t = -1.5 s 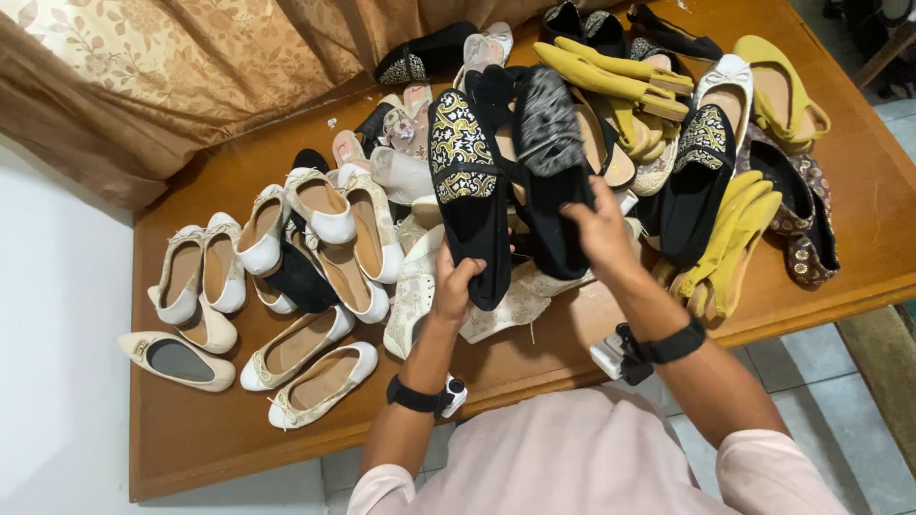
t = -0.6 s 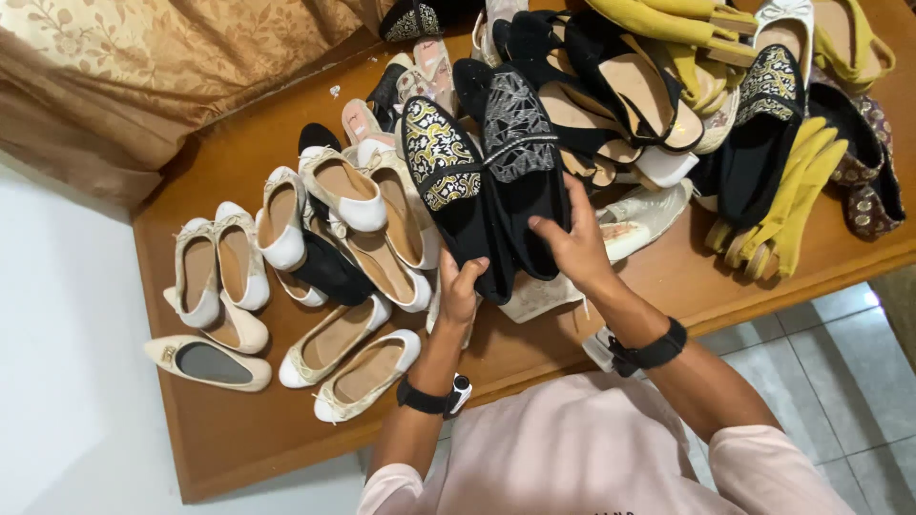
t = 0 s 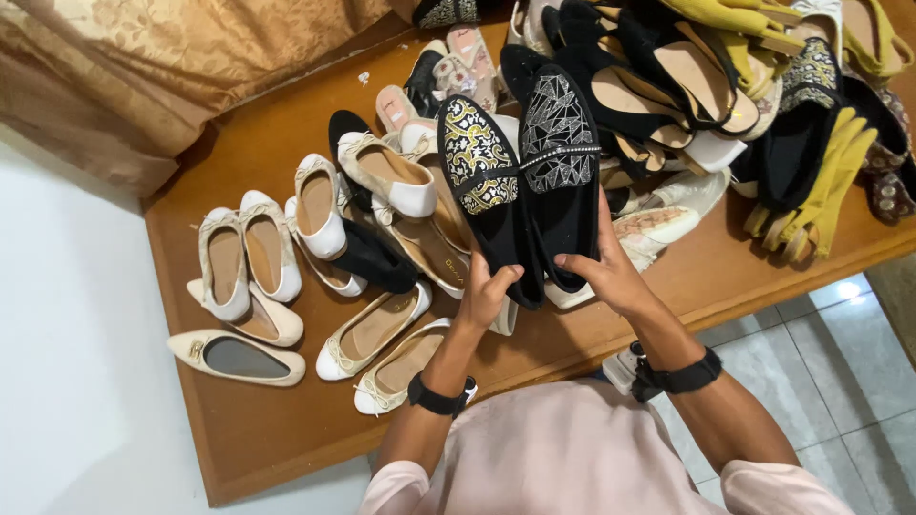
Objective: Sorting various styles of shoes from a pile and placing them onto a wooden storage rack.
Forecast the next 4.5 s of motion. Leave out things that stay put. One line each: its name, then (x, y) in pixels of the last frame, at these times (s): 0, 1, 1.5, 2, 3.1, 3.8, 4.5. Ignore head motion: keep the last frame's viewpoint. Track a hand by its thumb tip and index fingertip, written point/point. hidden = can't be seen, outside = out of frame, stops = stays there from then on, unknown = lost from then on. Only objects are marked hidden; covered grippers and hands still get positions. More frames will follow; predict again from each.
black loafer with gold floral pattern: (487, 197) outside outside outside outside outside outside
black loafer with silver geometric pattern: (560, 175) outside outside outside outside outside outside
left hand: (514, 269)/(500, 219) outside outside outside outside outside outside
right hand: (560, 261)/(592, 179) outside outside outside outside outside outside

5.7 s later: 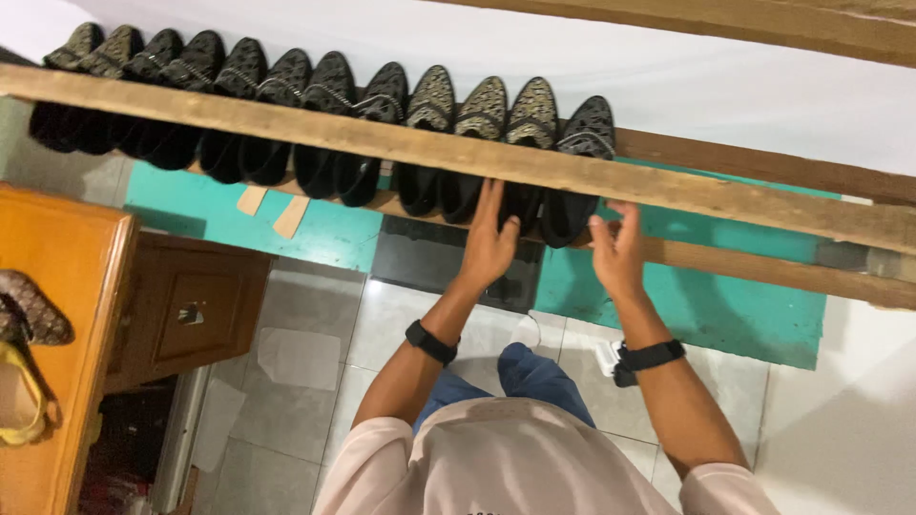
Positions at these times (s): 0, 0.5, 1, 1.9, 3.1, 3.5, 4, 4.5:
black loafer with gold floral pattern: (527, 154) (464, 184) hidden hidden hidden hidden hidden hidden
left hand: (510, 219)/(496, 175) (285, 368)/(286, 344) outside outside outside outside outside outside
right hand: (593, 221)/(616, 196) (484, 240)/(479, 222) (177, 389)/(170, 388) outside outside outside outside outside

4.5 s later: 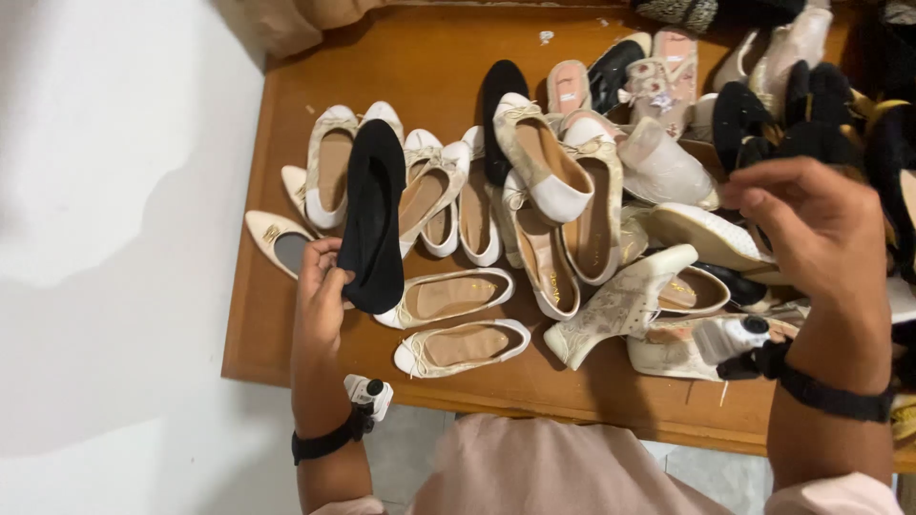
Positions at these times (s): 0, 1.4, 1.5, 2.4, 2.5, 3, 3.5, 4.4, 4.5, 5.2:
plain black ballet flat: (374, 215) (380, 131) (382, 130) (409, 206) (411, 206) (430, 225) (398, 228) stops
black loafer with gold floral pattern: (711, 11) outside outside (603, 15) (633, 42) (745, 138) outside outside outside outside
left hand: (344, 274)/(343, 243) (326, 130)/(320, 94) (322, 127)/(315, 87) (377, 223)/(366, 194) (386, 237)/(373, 205) (427, 289)/(417, 270) (536, 329)/(531, 307) outside outside outside
right hand: (751, 189)/(743, 176) outside (609, 2)/outside (635, 4)/outside (665, 30)/(640, 18) (752, 111)/(749, 92) (826, 360)/(821, 299) outside outside outside

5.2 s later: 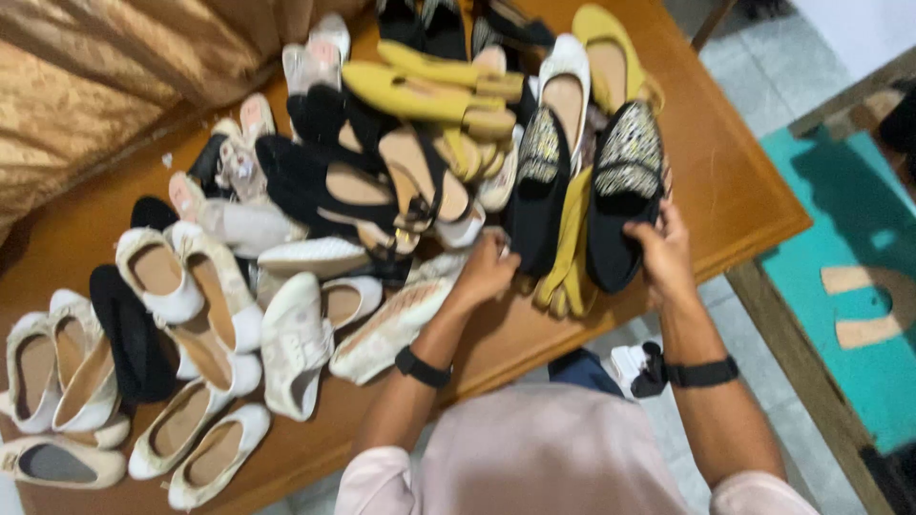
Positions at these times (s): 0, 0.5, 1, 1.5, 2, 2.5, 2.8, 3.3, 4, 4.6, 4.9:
black loafer with gold floral pattern: (624, 195) (585, 188) (601, 172) (624, 186) (633, 218) (604, 216) (658, 236) (832, 401) outside outside outside
black loafer with gold floral pattern: (537, 192) (531, 185) (537, 167) (560, 173) (557, 197) (518, 212) (565, 227) (767, 355) outside outside outside
left hand: (514, 256)/(504, 240) (534, 224)/(518, 214) (540, 212)/(527, 208) (564, 238)/(547, 231) (551, 277)/(529, 268) (518, 309)/(494, 301) (562, 332)/(538, 325) (748, 480)/(737, 461) outside outside outside
right hand: (629, 228)/(641, 198) (605, 205)/(614, 173) (619, 196)/(625, 152) (612, 258)/(670, 178) (596, 304)/(647, 251) (588, 321)/(592, 291) (637, 356)/(649, 326) outside outside outside outside

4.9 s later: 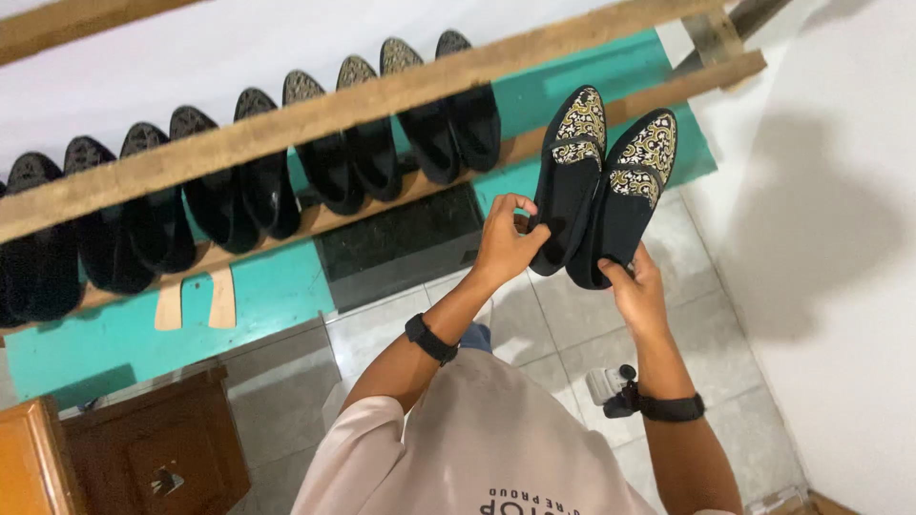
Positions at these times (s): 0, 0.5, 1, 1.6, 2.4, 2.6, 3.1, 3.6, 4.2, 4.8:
black loafer with gold floral pattern: (625, 197) (606, 109) (562, 103) (546, 102) (542, 95) (532, 90) (532, 90) hidden hidden hidden
black loafer with gold floral pattern: (568, 179) (555, 107) (518, 107) (507, 105) (506, 99) (506, 93) (507, 122) (507, 122) hidden hidden
left hand: (545, 226)/(530, 210) (554, 137)/(539, 129) (527, 131)/(515, 126) (519, 121)/(509, 120) (525, 114)/(510, 115) (530, 113)/(510, 112) (500, 211)/(492, 208) outside outside outside
right hand: (603, 262)/(610, 234) (632, 141)/(628, 121) (611, 112)/(604, 104) (599, 110)/(599, 92) (596, 95)/(597, 82) (599, 91)/(596, 81) (575, 99)/(575, 84) (536, 120)/(531, 120) outside outside

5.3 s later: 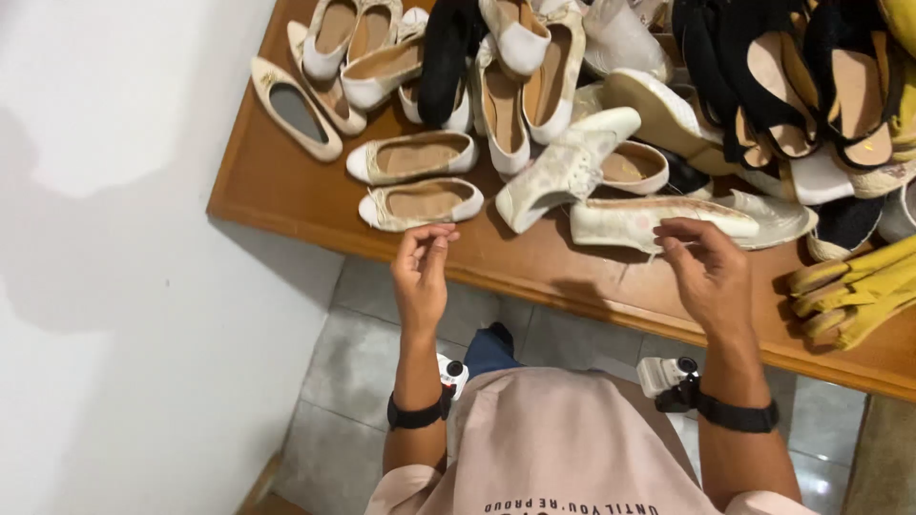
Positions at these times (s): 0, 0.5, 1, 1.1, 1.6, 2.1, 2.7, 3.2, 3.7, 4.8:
left hand: (441, 238)/(445, 235) (425, 168)/(430, 165) (497, 135)/(502, 137) (521, 126)/(526, 126) (666, 40)/(669, 38) outside outside outside outside outside
right hand: (670, 239)/(668, 223) (644, 195)/(643, 181) (677, 179)/(678, 167) (700, 173)/(699, 163) (879, 123)/(881, 110) outside outside outside outside (914, 19)/outside

